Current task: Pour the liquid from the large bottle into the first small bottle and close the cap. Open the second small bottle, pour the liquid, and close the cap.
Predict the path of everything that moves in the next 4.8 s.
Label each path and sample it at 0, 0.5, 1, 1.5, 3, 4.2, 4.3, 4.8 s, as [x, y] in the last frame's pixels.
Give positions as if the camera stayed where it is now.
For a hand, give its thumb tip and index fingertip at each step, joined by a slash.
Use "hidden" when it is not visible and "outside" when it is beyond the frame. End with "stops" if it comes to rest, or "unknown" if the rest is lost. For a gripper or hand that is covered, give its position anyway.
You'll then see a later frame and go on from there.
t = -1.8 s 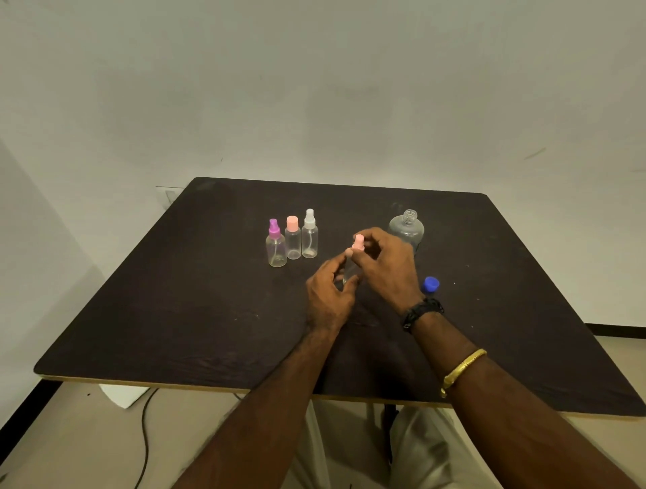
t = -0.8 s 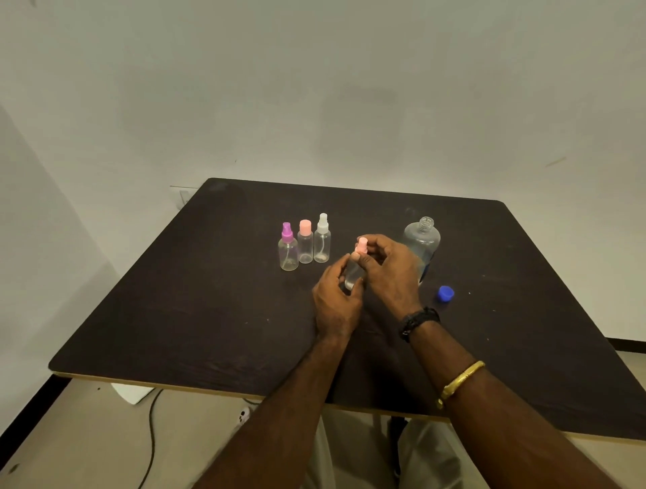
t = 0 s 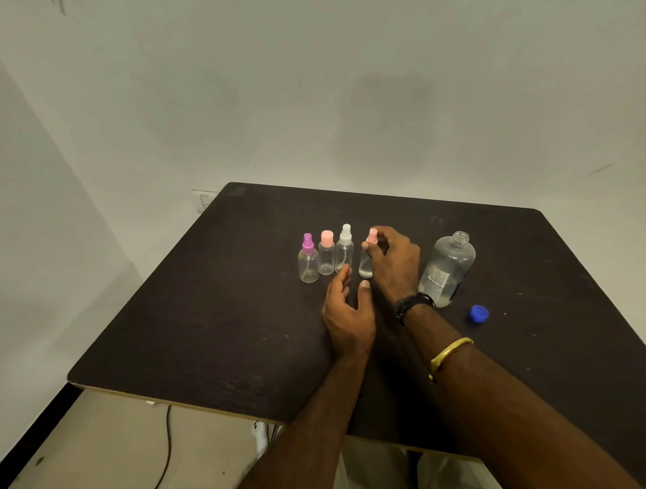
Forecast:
small clear spray bottle body: [344, 255] [344, 255] [342, 255] [362, 269] [391, 297] [391, 296] [387, 299] [395, 291]
white spray cap with tube: [346, 232] [346, 232] [347, 233] [369, 244] [405, 275] [406, 274] [405, 273] [422, 242]
left hand: [362, 285]/[343, 266] [362, 285]/[344, 266] [364, 285]/[348, 267] [380, 285]/[343, 264] [397, 299]/[393, 282] [398, 299]/[391, 282] [397, 300]/[391, 283] [407, 301]/[392, 279]
right hand: [368, 240]/[374, 230] [358, 223]/[366, 207] [349, 229]/[349, 219] [372, 239]/[372, 227] [396, 283]/[406, 256] [394, 278]/[417, 235] [388, 279]/[416, 238] [413, 247]/[437, 211]

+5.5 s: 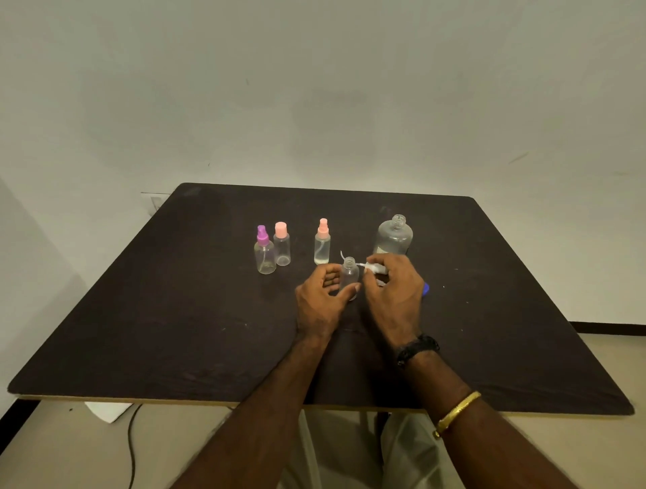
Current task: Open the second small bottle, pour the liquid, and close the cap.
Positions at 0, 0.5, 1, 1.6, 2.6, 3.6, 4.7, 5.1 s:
white spray cap with tube: [376, 268] [373, 290] [369, 295] stops
right hand: [369, 270]/[372, 260] [363, 283]/[372, 285] [373, 273]/[378, 272] [373, 252]/[405, 236] [386, 265]/[390, 227] [401, 260]/[392, 225] [408, 257]/[393, 221] [407, 257]/[393, 222]

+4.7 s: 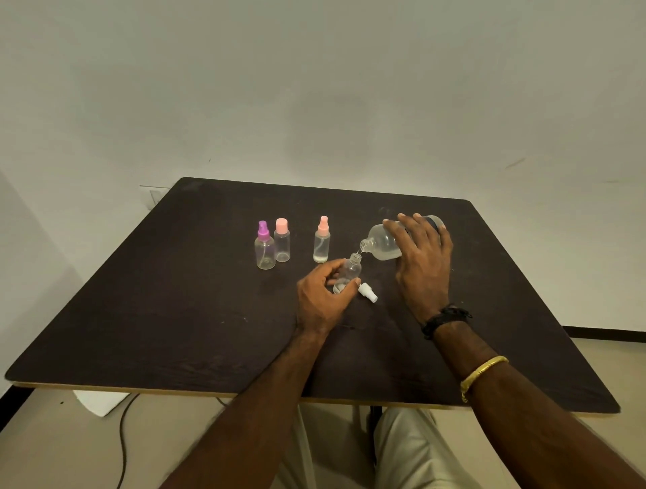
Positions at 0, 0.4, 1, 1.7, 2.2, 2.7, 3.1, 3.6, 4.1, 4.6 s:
large clear labelled bottle: [400, 238] [400, 237] [401, 237] [402, 237] [402, 237] [399, 240] [387, 252] [385, 244] [386, 250] [388, 245]
right hand: [406, 256]/[393, 221] [406, 256]/[394, 221] [409, 255]/[395, 219] [409, 257]/[395, 220] [410, 258]/[394, 221] [406, 257]/[393, 224] [385, 266]/[387, 234] [368, 251]/[399, 220] [368, 254]/[403, 229] [380, 252]/[407, 233]

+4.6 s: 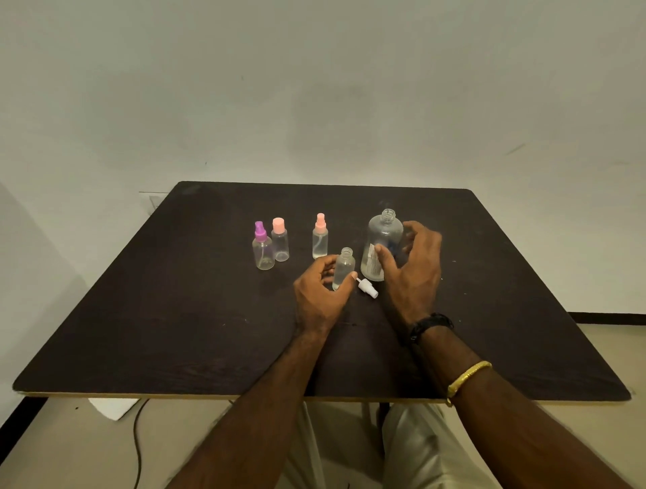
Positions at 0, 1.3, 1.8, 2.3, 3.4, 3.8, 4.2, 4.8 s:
white spray cap with tube: [367, 287] [390, 254] [384, 258] [358, 246] [350, 250] [348, 249] stops
right hand: [378, 247]/[405, 226] [387, 250]/[383, 248] [382, 256]/[380, 256] [350, 253]/[358, 232] [343, 257]/[346, 238] [345, 255]/[347, 234] [344, 254]/[353, 227] [340, 253]/[343, 242]

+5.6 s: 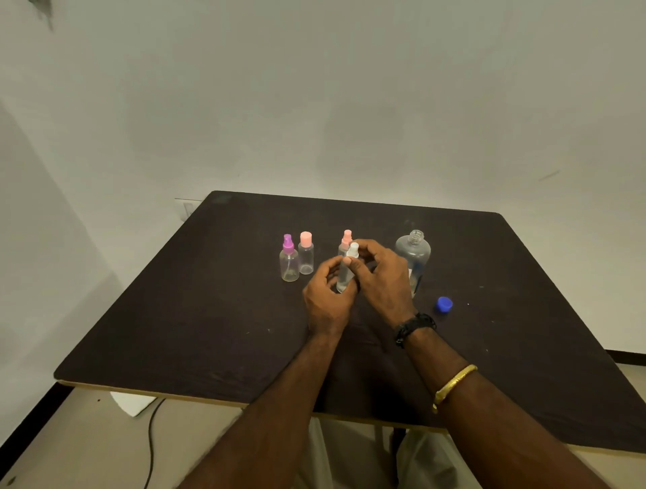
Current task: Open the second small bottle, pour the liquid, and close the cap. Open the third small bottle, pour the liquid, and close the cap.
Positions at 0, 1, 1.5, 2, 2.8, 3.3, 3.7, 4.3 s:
small clear spray bottle body: [345, 274] [325, 268] stops
white spray cap with tube: [352, 251] [327, 245] stops
small clear cylindrical bottle: [307, 259] [307, 259] [307, 259] [302, 258] [302, 238] [326, 264] [351, 286] [360, 297]
round pink screw cap: [306, 238] [306, 238] [306, 238] [302, 237] [309, 218] [338, 241] [362, 266] [373, 278]
left hand: [354, 274]/[340, 258] [321, 274]/[312, 258] [302, 266]/[297, 253] [288, 265]/[283, 254] [307, 254]/[288, 240] [338, 258]/[318, 242] [364, 285]/[353, 267] [367, 300]/[364, 282]
right hand: [347, 254]/[351, 243] [323, 249]/[331, 237] [311, 235]/[322, 222] [299, 237]/[304, 232] [311, 217]/[315, 203] [334, 240]/[343, 218] [360, 267]/[367, 248] [362, 280]/[372, 271]

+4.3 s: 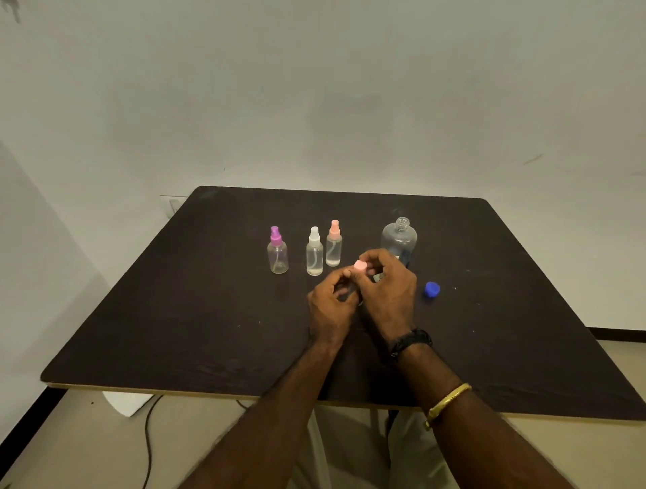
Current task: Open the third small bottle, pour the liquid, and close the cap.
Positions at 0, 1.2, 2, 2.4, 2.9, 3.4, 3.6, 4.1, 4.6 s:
round pink screw cap: [360, 266] [360, 268] [359, 265] [376, 256] [380, 290] [379, 297] stops
left hand: [356, 288]/[353, 270] [354, 287]/[353, 268] [354, 288]/[350, 266] [363, 291]/[353, 266] stops
right hand: [350, 268]/[360, 259] [351, 270]/[369, 240] [356, 267]/[359, 252] [376, 264]/[377, 246] [378, 288]/[378, 283] [378, 294]/[379, 287] [385, 280]/[394, 267] [384, 253]/[425, 232] [382, 256]/[417, 230]

